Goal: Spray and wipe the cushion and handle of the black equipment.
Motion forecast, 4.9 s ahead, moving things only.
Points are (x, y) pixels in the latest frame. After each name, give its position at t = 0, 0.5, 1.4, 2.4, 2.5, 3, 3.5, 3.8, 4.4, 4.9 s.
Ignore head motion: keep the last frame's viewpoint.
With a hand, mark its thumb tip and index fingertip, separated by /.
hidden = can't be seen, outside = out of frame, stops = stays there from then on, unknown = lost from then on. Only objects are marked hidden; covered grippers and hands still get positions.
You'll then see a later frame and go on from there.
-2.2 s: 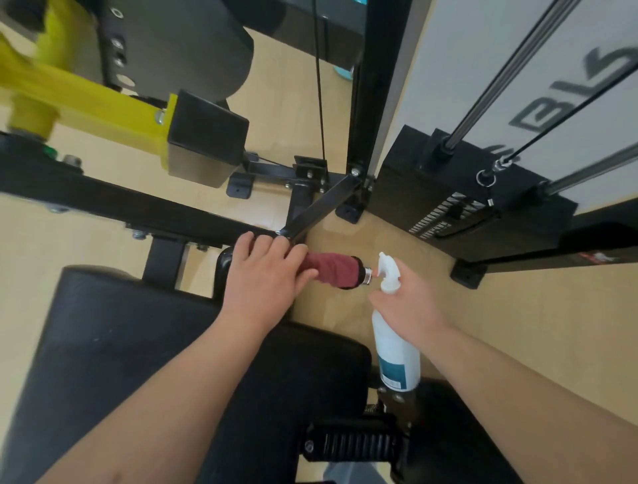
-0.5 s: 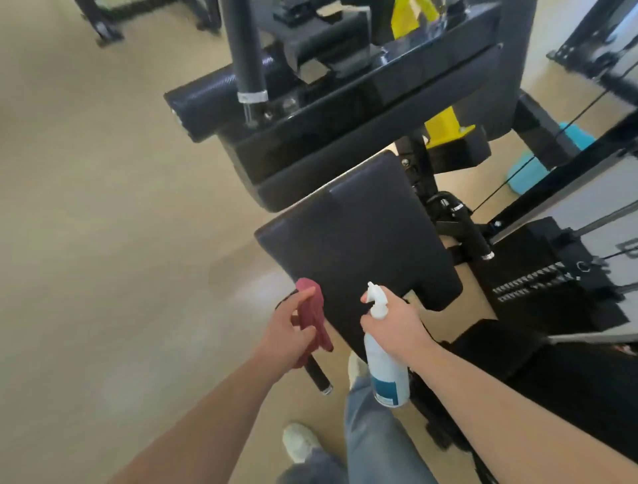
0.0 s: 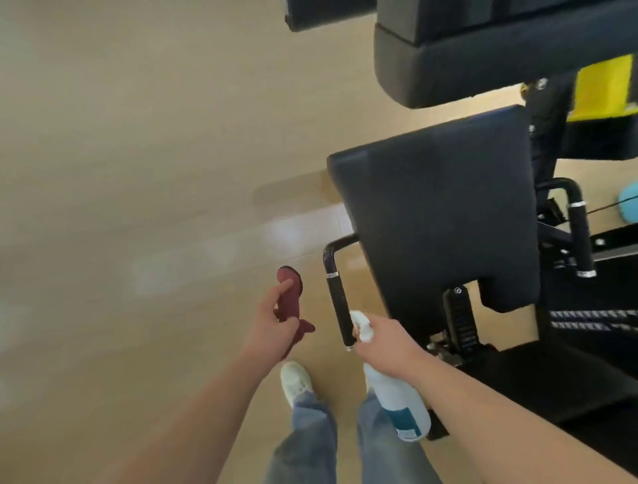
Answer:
white spray bottle with teal label: (391, 385) (420, 384) (414, 351) (409, 349) (408, 347) (417, 366) (421, 367) (417, 376) (445, 298) outside
red and dark gray cleaning cloth: (291, 309) (329, 314) (346, 319) (342, 282) (342, 281) (350, 332) (335, 327) (306, 312) (239, 113) outside
left hand: (287, 326)/(292, 283) (336, 325)/(322, 285) (358, 317)/(317, 296) (347, 256)/(308, 246) (348, 253)/(309, 242) (366, 331)/(339, 316) (348, 323)/(327, 289) (320, 301)/(298, 262) (259, 123)/outside outside
right hand: (354, 343)/(353, 328) (380, 346)/(380, 336) (382, 327)/(383, 321) (381, 324)/(380, 314) (381, 322)/(380, 311) (384, 336)/(383, 321) (382, 325)/(380, 310) (370, 317)/(368, 290) (353, 155)/(365, 90) outside

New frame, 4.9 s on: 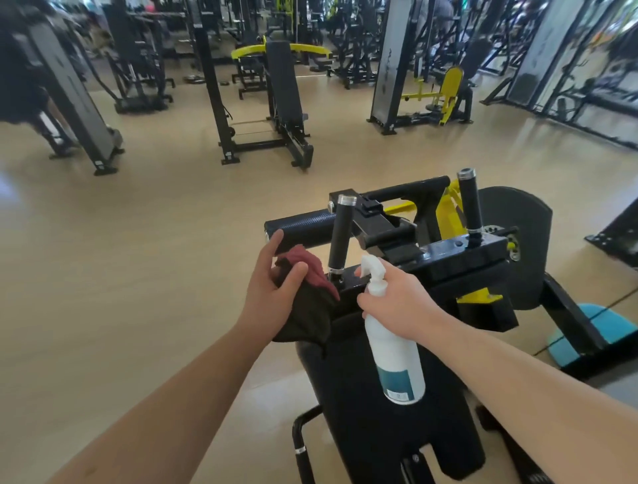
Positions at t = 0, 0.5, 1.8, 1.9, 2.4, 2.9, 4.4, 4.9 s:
white spray bottle with teal label: (390, 341) (384, 309) (407, 331) (407, 333) (409, 328) (401, 329) (437, 314) (505, 308)
red and dark gray cleaning cloth: (307, 297) (318, 262) (344, 225) (343, 224) (344, 226) (352, 234) (406, 245) (439, 245)
left hand: (304, 263)/(282, 228) (326, 249)/(308, 199) (370, 230)/(343, 209) (370, 231)/(347, 215) (366, 233)/(347, 214) (344, 212)/(339, 208) (404, 253)/(401, 196) (444, 212)/(430, 192)
right hand: (360, 294)/(358, 276) (358, 269)/(361, 273) (376, 290)/(377, 279) (377, 294)/(377, 283) (378, 290)/(380, 280) (369, 292)/(371, 281) (411, 268)/(414, 267) (481, 261)/(485, 256)

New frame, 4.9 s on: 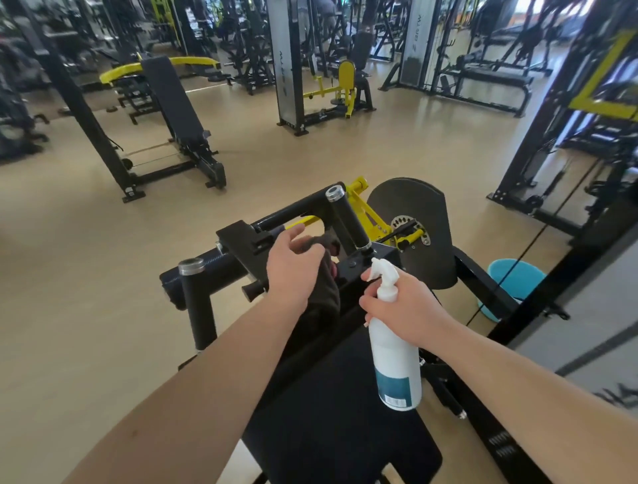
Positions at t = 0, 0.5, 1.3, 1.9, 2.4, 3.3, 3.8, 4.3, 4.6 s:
white spray bottle with teal label: (394, 344) (406, 319) (412, 311) (418, 315) (415, 315) (415, 324) (422, 321) (404, 340) (371, 373)
red and dark gray cleaning cloth: (322, 281) (334, 258) (366, 242) (365, 226) (368, 247) (372, 262) (359, 231) (344, 276) (311, 309)
left hand: (316, 245)/(299, 224) (309, 241)/(299, 224) (372, 207)/(321, 187) (358, 189)/(313, 170) (378, 213)/(358, 210) (375, 224)/(366, 224) (355, 186)/(341, 184) (338, 246)/(341, 236) (302, 289)/(314, 257)
right hand: (362, 295)/(364, 288) (375, 278)/(383, 267) (385, 275)/(388, 261) (392, 282)/(393, 268) (388, 282)/(391, 269) (387, 291)/(388, 278) (395, 286)/(393, 272) (373, 299)/(373, 288) (339, 328)/(338, 312)

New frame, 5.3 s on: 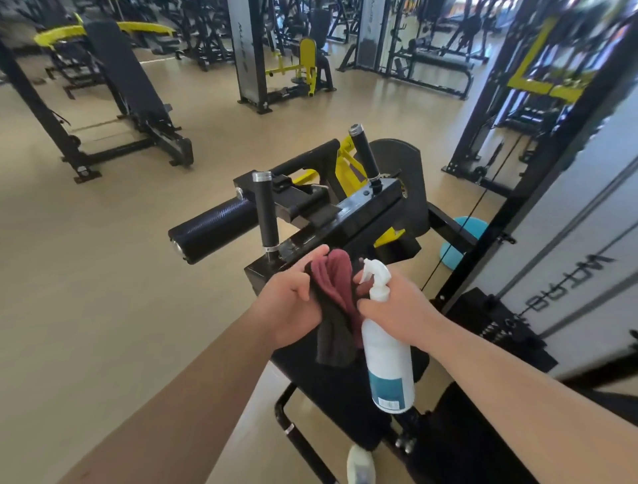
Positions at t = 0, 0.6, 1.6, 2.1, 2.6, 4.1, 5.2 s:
white spray bottle with teal label: (386, 345) (416, 336) (424, 341) (438, 312) (451, 308) (410, 356) (428, 321)
red and dark gray cleaning cloth: (336, 303) (342, 325) (344, 340) (379, 305) (387, 295) (313, 280) (361, 222)
left hand: (317, 303)/(337, 251) (345, 321)/(331, 286) (336, 327)/(339, 293) (358, 287)/(367, 256) (379, 281)/(366, 248) (299, 315)/(317, 274) (346, 262)/(374, 230)
right hand: (360, 301)/(358, 296) (378, 302)/(379, 290) (385, 302)/(391, 293) (415, 268)/(421, 262) (423, 271)/(429, 263) (375, 327)/(376, 320) (406, 290)/(406, 281)

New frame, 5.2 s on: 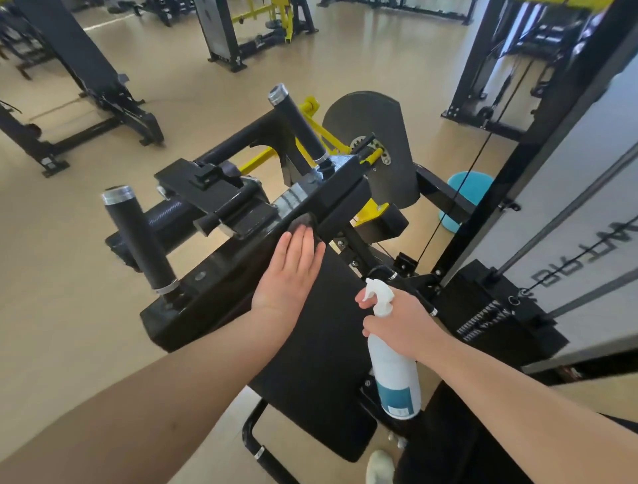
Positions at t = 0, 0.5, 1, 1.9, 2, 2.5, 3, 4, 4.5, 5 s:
white spray bottle with teal label: (391, 357) (425, 319) (454, 320) (388, 381) (375, 390) (319, 432) (354, 388) (426, 329) (399, 361) (342, 421)
red and dark gray cleaning cloth: (303, 226) (357, 185) (364, 175) (290, 249) (275, 264) (225, 307) (283, 248) (365, 176) (334, 225) (252, 303)
left hand: (291, 278)/(318, 236) (341, 228)/(370, 189) (368, 207)/(371, 188) (279, 306)/(291, 286) (263, 325)/(277, 299) (197, 380)/(217, 350) (261, 315)/(280, 282) (371, 209)/(371, 192) (314, 273)/(323, 254) (232, 355)/(243, 330)
right hand: (363, 315)/(363, 301) (401, 290)/(405, 278) (424, 288)/(435, 281) (351, 341)/(346, 325) (336, 350)/(332, 334) (279, 391)/(274, 371) (324, 352)/(317, 335) (399, 300)/(398, 287) (368, 330)/(364, 319) (301, 385)/(292, 369)

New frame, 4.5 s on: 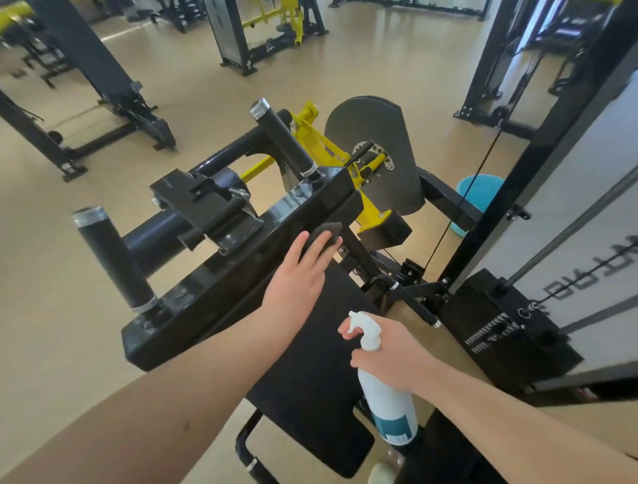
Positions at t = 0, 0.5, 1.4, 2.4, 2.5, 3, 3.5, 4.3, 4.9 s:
white spray bottle with teal label: (383, 385) (317, 448) outside outside outside outside (34, 256) (157, 227) (153, 212)
red and dark gray cleaning cloth: (325, 237) (237, 318) (119, 425) outside outside outside outside (143, 194) (165, 199)
left hand: (303, 286)/(313, 266) (214, 371)/(227, 345) (116, 448)/(117, 421) outside outside outside outside/(3, 218) (150, 180)/(151, 186) (171, 189)/(167, 194)
right hand: (353, 350)/(348, 339) (277, 408)/(269, 390) (173, 483)/(152, 459) outside outside outside (24, 231)/(30, 223) (164, 202)/(172, 198) (165, 191)/(170, 190)

